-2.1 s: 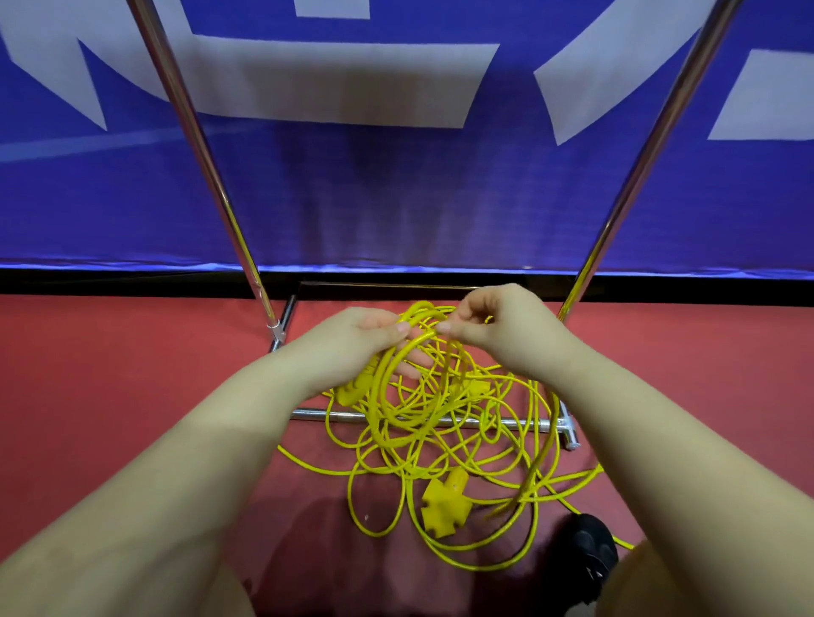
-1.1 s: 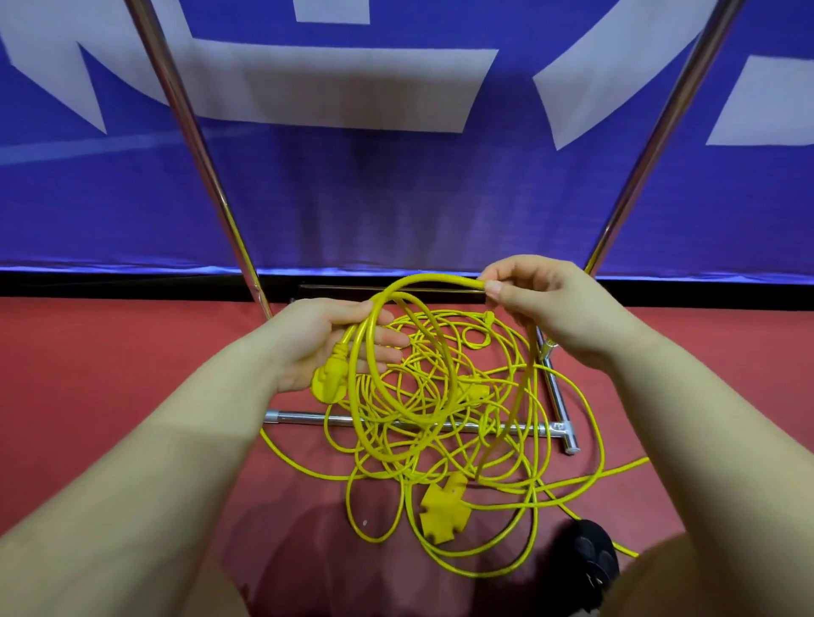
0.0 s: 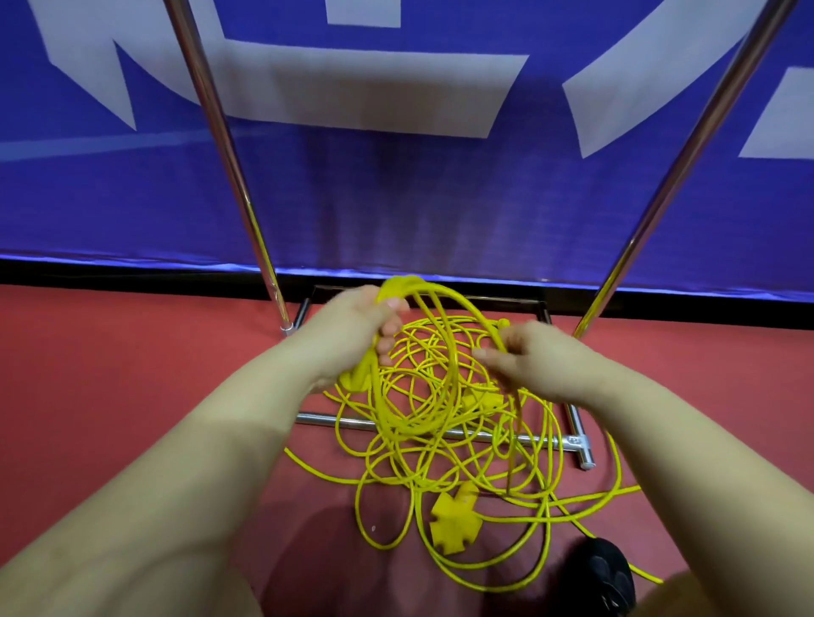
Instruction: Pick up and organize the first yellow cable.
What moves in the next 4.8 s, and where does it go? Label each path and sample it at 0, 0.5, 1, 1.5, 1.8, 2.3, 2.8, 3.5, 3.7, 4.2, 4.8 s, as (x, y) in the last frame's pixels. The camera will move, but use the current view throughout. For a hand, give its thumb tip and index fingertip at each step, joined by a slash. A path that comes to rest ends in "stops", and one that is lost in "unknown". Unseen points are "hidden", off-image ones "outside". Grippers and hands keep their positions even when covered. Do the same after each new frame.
yellow extension cable: (410, 369) (390, 363) (429, 381) (396, 354) (378, 362) (415, 382) (415, 370) (429, 403) (426, 385) (398, 360) (431, 389)
left hand: (398, 299)/(407, 308) (389, 292)/(404, 298) (441, 345)/(455, 352) (371, 286)/(388, 285) (364, 293)/(380, 294) (432, 338)/(453, 348) (409, 307)/(423, 321) (447, 354)/(462, 365) (431, 328)/(437, 342) (394, 284)/(401, 299) (448, 343)/(458, 356)
right hand: (468, 351)/(499, 375) (486, 309)/(482, 316) (518, 269)/(504, 278) (437, 376)/(449, 365) (484, 341)/(497, 345) (454, 326)/(470, 360) (484, 300)/(496, 302) (459, 331)/(487, 321) (457, 340)/(495, 368) (477, 311)/(477, 316) (509, 262)/(495, 281)

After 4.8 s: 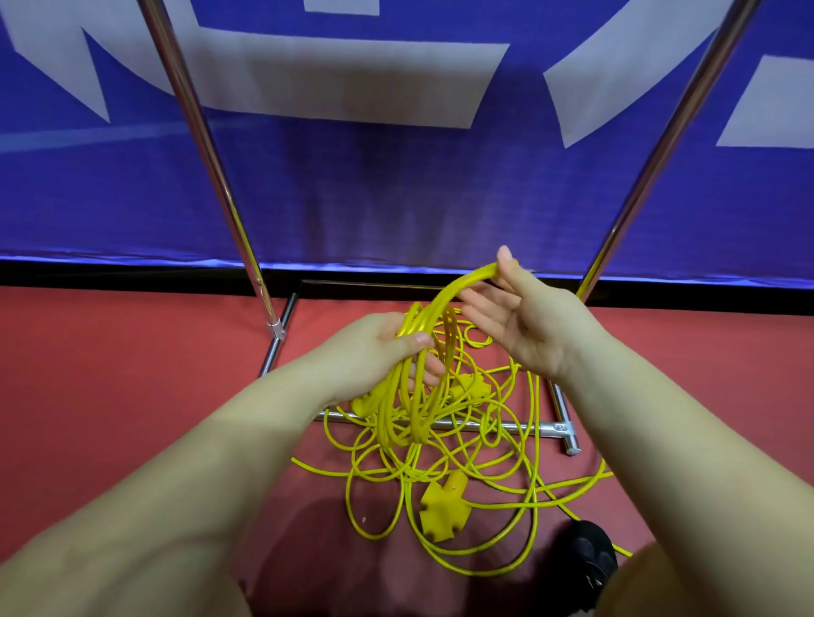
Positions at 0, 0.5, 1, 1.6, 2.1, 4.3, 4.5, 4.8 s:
yellow extension cable: (413, 379) (383, 341) (362, 340) (391, 358) (393, 357) (416, 397) (398, 341) (371, 335)
left hand: (430, 333)/(439, 346) (373, 278)/(389, 286) (345, 278)/(360, 288) (404, 315)/(416, 329) (393, 304)/(402, 323) unknown
right hand: (489, 251)/(475, 271) (414, 334)/(428, 339) (431, 324)/(435, 311) (433, 342)/(451, 359) (467, 280)/(476, 286) (462, 299)/(478, 314) (472, 375)/(497, 393) (464, 333)/(467, 351)

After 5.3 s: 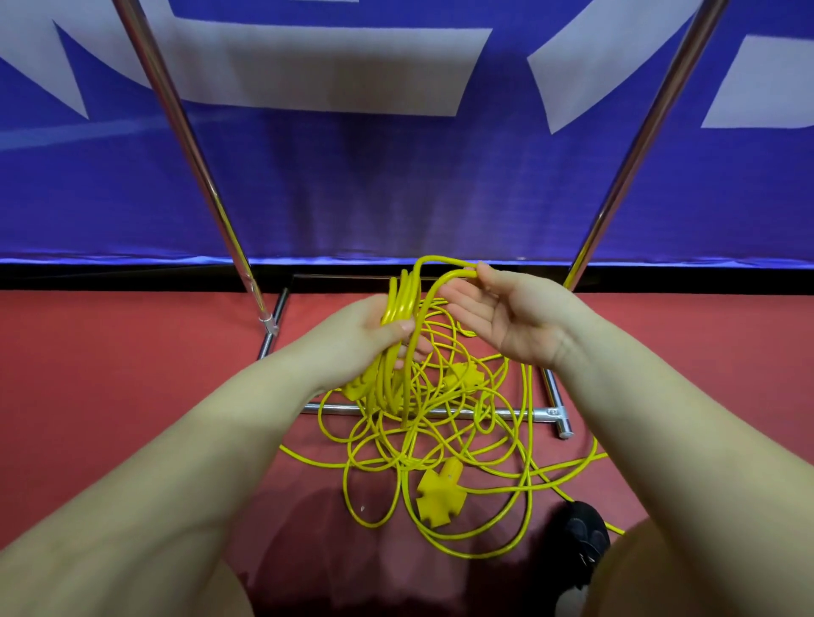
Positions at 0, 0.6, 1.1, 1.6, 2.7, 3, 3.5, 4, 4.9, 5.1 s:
yellow extension cable: (397, 354) (380, 328) (358, 336) (380, 351) (401, 359) (413, 383) (388, 331) (396, 346) (372, 324) (345, 331)
left hand: (413, 320)/(426, 321) (365, 274)/(384, 278) (369, 289)/(376, 300) (385, 298)/(392, 310) (402, 309)/(420, 321) (425, 338)/(431, 347) (358, 266)/(369, 275) (405, 309)/(415, 312) (364, 277)/(376, 281) (352, 279)/(360, 283)
right hand: (468, 265)/(456, 275) (401, 352)/(415, 337) (429, 358)/(430, 370) (462, 268)/(465, 271) (444, 287)/(452, 291) (444, 293)/(458, 293) (455, 400)/(460, 402) (487, 260)/(474, 271) (409, 330)/(418, 321) (473, 306)/(475, 304)

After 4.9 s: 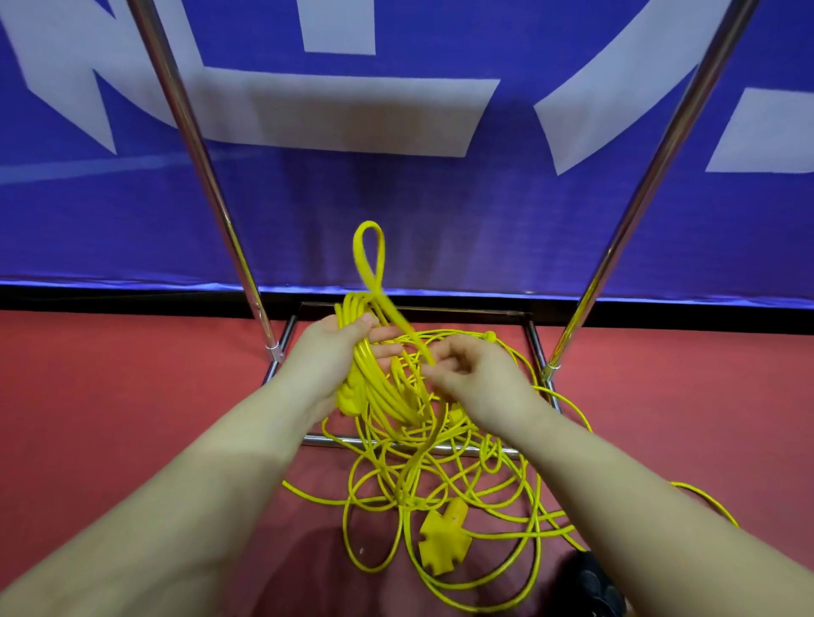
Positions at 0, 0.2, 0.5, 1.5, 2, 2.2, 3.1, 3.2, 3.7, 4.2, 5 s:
yellow extension cable: (379, 363) (352, 368) (372, 370) (404, 391) (400, 392) (400, 400) (399, 372) (396, 368) (406, 381) (392, 373) (334, 371)
left hand: (372, 315)/(384, 319) (360, 316)/(368, 320) (403, 339)/(400, 349) (405, 342)/(412, 350) (397, 343)/(410, 353) (400, 351)/(410, 364) (377, 307)/(389, 315) (370, 304)/(382, 314) (421, 350)/(434, 353) (390, 321)/(405, 329) (336, 311)/(344, 309)
right hand: (416, 369)/(425, 361) (480, 346)/(482, 343) (435, 366)/(431, 380) (442, 373)/(450, 374) (494, 297)/(486, 304) (492, 306)/(487, 313) (464, 417)/(481, 427) (460, 396)/(479, 412) (488, 311)/(478, 309) (398, 405)/(410, 402) (474, 369)/(477, 369)

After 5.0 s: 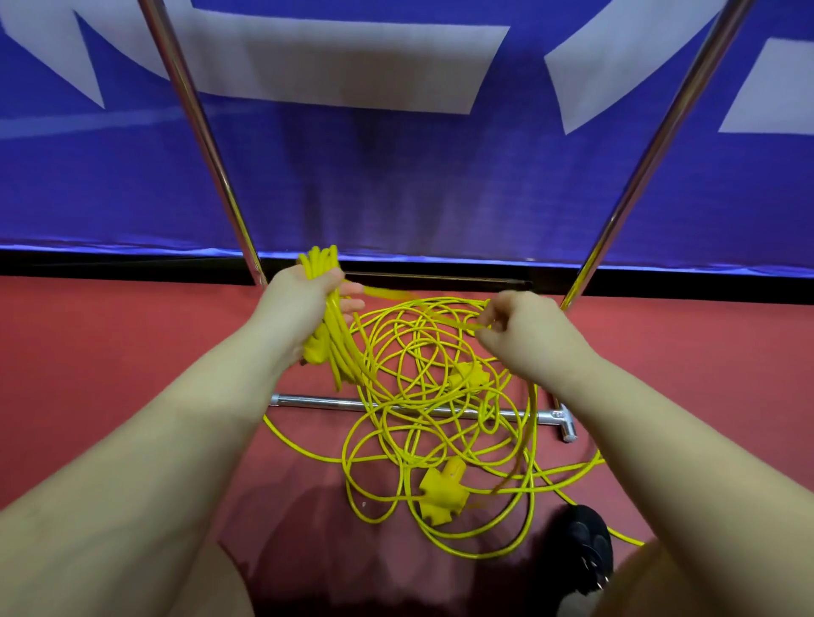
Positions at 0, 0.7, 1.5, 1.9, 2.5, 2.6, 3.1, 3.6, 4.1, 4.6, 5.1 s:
yellow extension cable: (337, 328) (394, 337) (405, 372) (416, 383) (433, 386) (435, 377) (370, 306) (405, 360) (383, 333) (363, 327) (402, 366)
left hand: (339, 269)/(346, 267) (392, 285)/(400, 297) (412, 307)/(427, 330) (436, 334)/(441, 342) (453, 341)/(441, 357) (445, 323)/(437, 335) (330, 225)/(341, 249) (424, 319)/(437, 323) (378, 272)/(396, 279) (374, 272)/(385, 280) (422, 315)/(434, 327)
right hand: (476, 327)/(479, 327) (467, 287)/(485, 300) (443, 310)/(458, 318) (447, 307)/(464, 307) (444, 303)/(495, 310) (451, 292)/(496, 304) (457, 364)/(466, 383) (491, 257)/(468, 267) (408, 369)/(429, 373) (492, 326)/(497, 334) (445, 302)/(449, 313)

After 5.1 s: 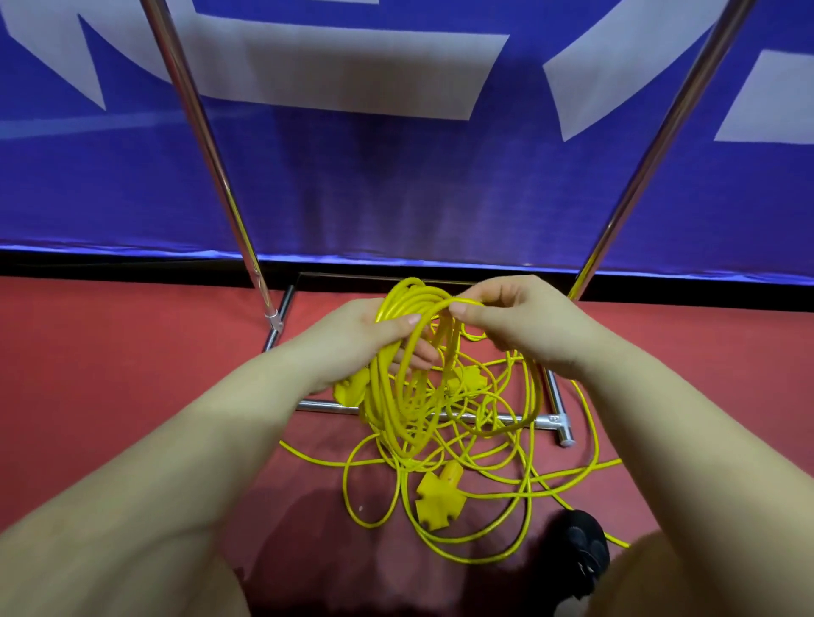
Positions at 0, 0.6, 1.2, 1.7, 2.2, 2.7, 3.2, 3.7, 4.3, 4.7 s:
yellow extension cable: (401, 369) (389, 352) (405, 382) (413, 381) (382, 329) (386, 323) (396, 344) (365, 331) (384, 339) (387, 337)
left hand: (421, 318)/(433, 330) (403, 299)/(417, 320) (419, 314)/(431, 344) (429, 313)/(426, 334) (391, 279)/(379, 304) (390, 277)/(402, 280) (412, 302)/(415, 306) (367, 268)/(380, 278) (399, 297)/(408, 306) (390, 284)/(393, 303)
right hand: (445, 306)/(448, 316) (494, 270)/(497, 276) (465, 310)/(466, 314) (448, 313)/(478, 330) (472, 295)/(465, 300) (484, 268)/(474, 277) (474, 250)/(465, 249) (433, 318)/(438, 303) (443, 327)/(445, 349) (480, 289)/(490, 297)

